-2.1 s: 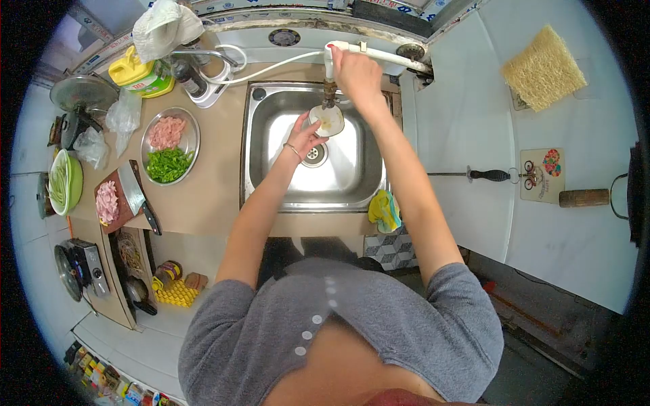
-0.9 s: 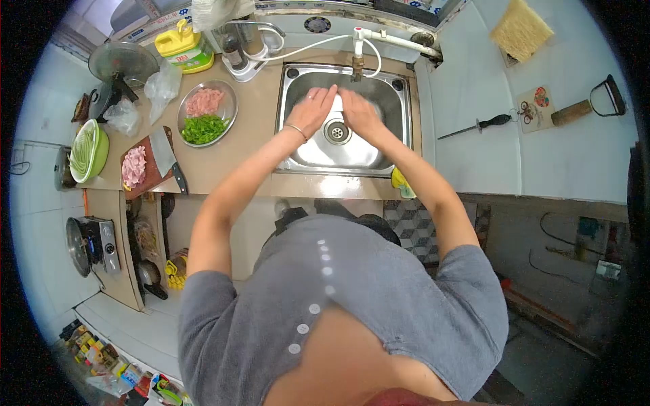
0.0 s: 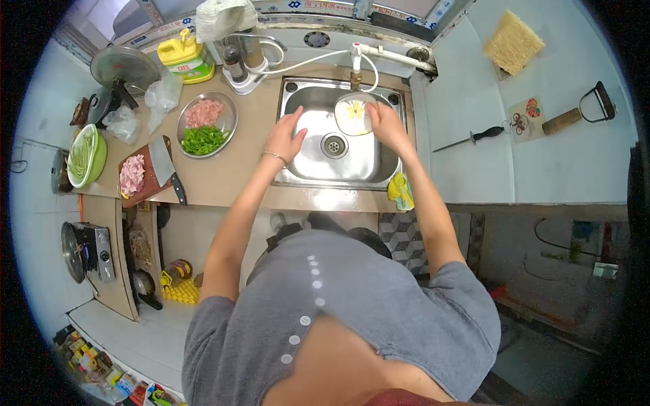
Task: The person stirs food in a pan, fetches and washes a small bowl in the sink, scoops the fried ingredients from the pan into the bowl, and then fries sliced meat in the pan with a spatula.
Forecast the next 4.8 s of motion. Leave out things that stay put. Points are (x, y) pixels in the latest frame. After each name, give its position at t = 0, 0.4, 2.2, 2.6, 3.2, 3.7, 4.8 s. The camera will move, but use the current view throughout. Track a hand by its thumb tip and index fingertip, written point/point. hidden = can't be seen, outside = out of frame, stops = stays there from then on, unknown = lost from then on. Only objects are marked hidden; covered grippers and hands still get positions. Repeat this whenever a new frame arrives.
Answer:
small white bowl with flower pattern: (354, 114) (343, 142) (377, 117) (365, 141) (143, 269) (151, 313) (124, 322)
left hand: (303, 130)/(300, 106) (312, 140)/(309, 124) (307, 185)/(307, 185) (209, 246)/(207, 243) (136, 271)/(135, 260) (148, 323)/(152, 317) (123, 332)/(126, 323)
right hand: (367, 106)/(372, 111) (354, 135)/(360, 136) (386, 117)/(387, 123) (365, 136)/(369, 137) (129, 260)/(142, 255) (104, 262)/(107, 256) (79, 250)/(79, 256)

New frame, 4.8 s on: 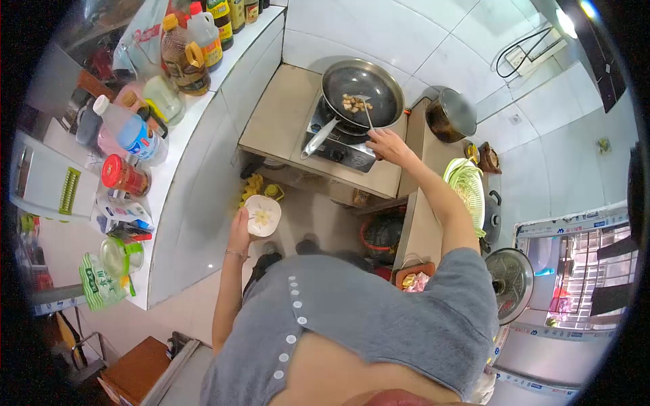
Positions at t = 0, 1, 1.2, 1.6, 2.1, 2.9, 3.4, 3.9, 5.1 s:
small white bowl with flower pattern: (261, 216) (275, 210) (269, 214) (265, 216) (264, 220) (267, 219) (266, 222) (268, 218) (277, 223)
metal spatula with wooden handle: (369, 119) (385, 93) (396, 106) (387, 94) (398, 92) (380, 111) (364, 116) (420, 135) (420, 135)
golden fried food pieces: (355, 105) (360, 98) (360, 96) (358, 89) (345, 85) (347, 112) (351, 92) stops
left hand: (244, 208)/(255, 207) (256, 206)/(268, 203) (251, 208)/(263, 205) (248, 211)/(259, 209) (247, 217)/(256, 213) (250, 217)/(259, 213) (250, 218)/(260, 215) (253, 217)/(264, 216) (263, 215)/(269, 213)
right hand: (378, 151)/(372, 145) (418, 82)/(412, 92) (427, 84)/(426, 96) (407, 84)/(406, 90) (416, 79)/(417, 83) (405, 128)/(395, 120) (375, 149)/(366, 141) (432, 299)/(403, 307) outside

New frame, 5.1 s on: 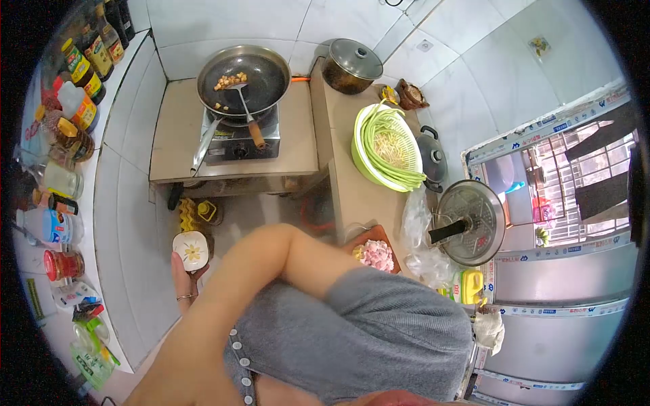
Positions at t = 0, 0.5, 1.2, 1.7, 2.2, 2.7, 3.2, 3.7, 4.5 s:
small white bowl with flower pattern: (190, 251) (186, 251) (180, 244) (175, 248) (174, 257) (172, 254) (176, 257) (176, 256) (182, 244)
metal spatula with wooden handle: (247, 111) (236, 105) (273, 77) (259, 65) (256, 62) (243, 60) (247, 76) (259, 65) (239, 60)
golden fried food pieces: (231, 81) (231, 81) (231, 81) (221, 76) (220, 74) (211, 100) (214, 96) (216, 83) (215, 79)
left hand: (171, 249)/(182, 244) (169, 253)/(179, 245) (162, 245)/(173, 239) (159, 252)/(169, 244) (158, 262)/(167, 254) (156, 259)/(166, 251) (158, 260)/(169, 252) (159, 261)/(169, 252) (166, 249)/(175, 241)

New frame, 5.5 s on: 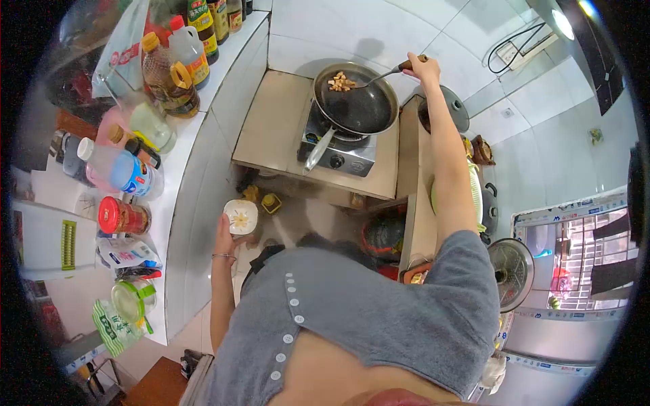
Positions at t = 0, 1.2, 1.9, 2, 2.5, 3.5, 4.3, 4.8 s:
small white bowl with flower pattern: (240, 217) (264, 194) (271, 169) (275, 157) (312, 110) (346, 98) (268, 130) (236, 168)
metal spatula with wooden handle: (382, 76) (365, 108) (369, 103) (368, 103) (396, 104) (419, 99) (391, 84) (392, 85)
golden fried food pieces: (341, 82) (339, 80) (347, 79) (346, 78) (358, 76) (346, 98) (270, 130) (238, 167)
left hand: (224, 214)/(234, 211) (248, 190)/(256, 189) (251, 167)/(266, 162) (253, 155)/(269, 150) (297, 106)/(305, 108) (333, 88)/(339, 95) (249, 134)/(262, 131) (214, 179)/(229, 167)
right hand: (410, 53)/(411, 64) (382, 119)/(381, 122) (385, 122)/(387, 119) (387, 125)/(389, 121) (432, 131)/(430, 125) (456, 127)/(455, 111) (408, 92)/(408, 91) (403, 85)/(409, 83)

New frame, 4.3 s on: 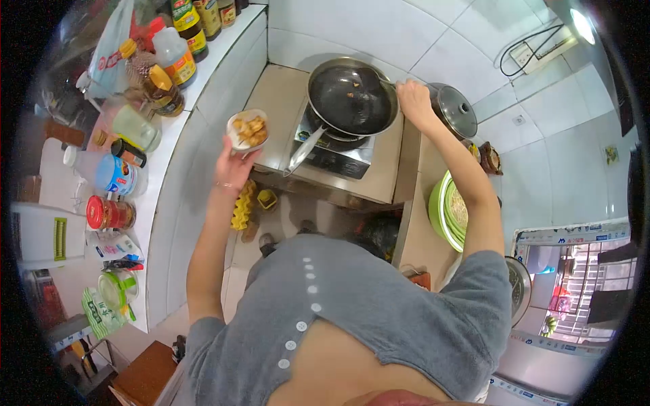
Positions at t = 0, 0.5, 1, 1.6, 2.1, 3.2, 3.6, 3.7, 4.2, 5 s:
small white bowl with flower pattern: (248, 131) (214, 169) (219, 170) (226, 170) (229, 169) (238, 164) (241, 166) (245, 163) (266, 151) (329, 117)
metal spatula with wooden handle: (386, 82) (389, 84) (379, 87) (377, 83) (374, 89) (362, 100) (368, 128) (370, 130) (374, 140) (392, 125)
golden fried food pieces: (250, 131) (216, 168) (221, 169) (228, 169) (231, 168) (239, 162) (242, 166) (246, 163) (269, 151) (329, 117)
left hand: (226, 135)/(243, 131) (192, 180)/(209, 168) (196, 181)/(214, 169) (203, 181)/(220, 169) (207, 179)/(224, 168) (217, 172)/(233, 163) (219, 173)/(236, 165) unknown
right hand: (405, 92)/(404, 91) (401, 84)/(408, 82) (402, 85)/(405, 85) (402, 81)/(403, 80) (400, 86)/(401, 85) (385, 116)/(384, 114) (404, 145)/(403, 140) (406, 151)/(405, 144) (406, 162)/(405, 154) (440, 164)/(440, 147)

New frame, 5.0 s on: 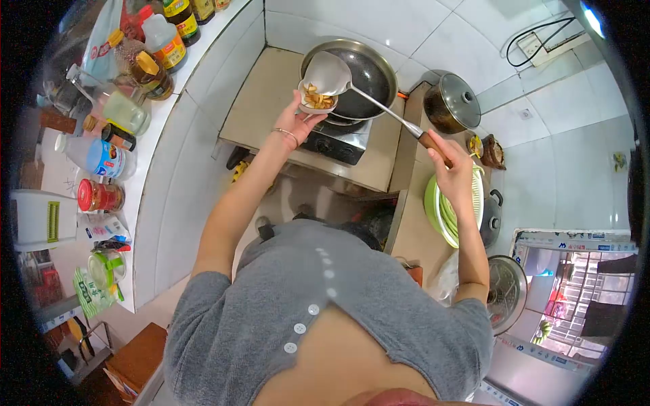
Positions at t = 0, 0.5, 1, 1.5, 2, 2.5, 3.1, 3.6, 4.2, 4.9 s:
small white bowl with flower pattern: (318, 98) (318, 94) (280, 122) (276, 184) (316, 314) (315, 381) (304, 389) (306, 393) (361, 397) (190, 335)
metal spatula with wooden handle: (383, 108) (389, 107) (382, 102) (360, 124) (356, 129) (356, 129) (356, 129) (356, 129) (356, 129) hidden
round steel plate of sliced meat and green peppers: hidden hidden hidden (362, 358) (362, 358) (362, 358) (362, 359) (352, 367) (295, 390) (173, 357)
golden fried food pieces: (318, 98) (317, 95) (281, 122) (277, 185) (316, 313) (315, 380) (304, 389) (306, 392) (360, 397) (190, 335)
left hand: (294, 90)/(310, 94) (295, 88)/(310, 91) (256, 122)/(275, 119) (256, 168)/(279, 174) (316, 299)/(322, 306) (324, 363)/(320, 361) (344, 356)/(345, 352) (333, 361)/(339, 358) (261, 394)/(267, 382) (202, 382)/(193, 374)
right hand: (432, 151)/(433, 132) (436, 155)/(438, 134) (403, 127)/(398, 116) (356, 172)/(366, 165) (289, 331)/(332, 338) (303, 376)/(327, 386) (295, 384)/(314, 397) (298, 389)/(317, 400) (353, 399)/(377, 397) (217, 346)/(201, 332)

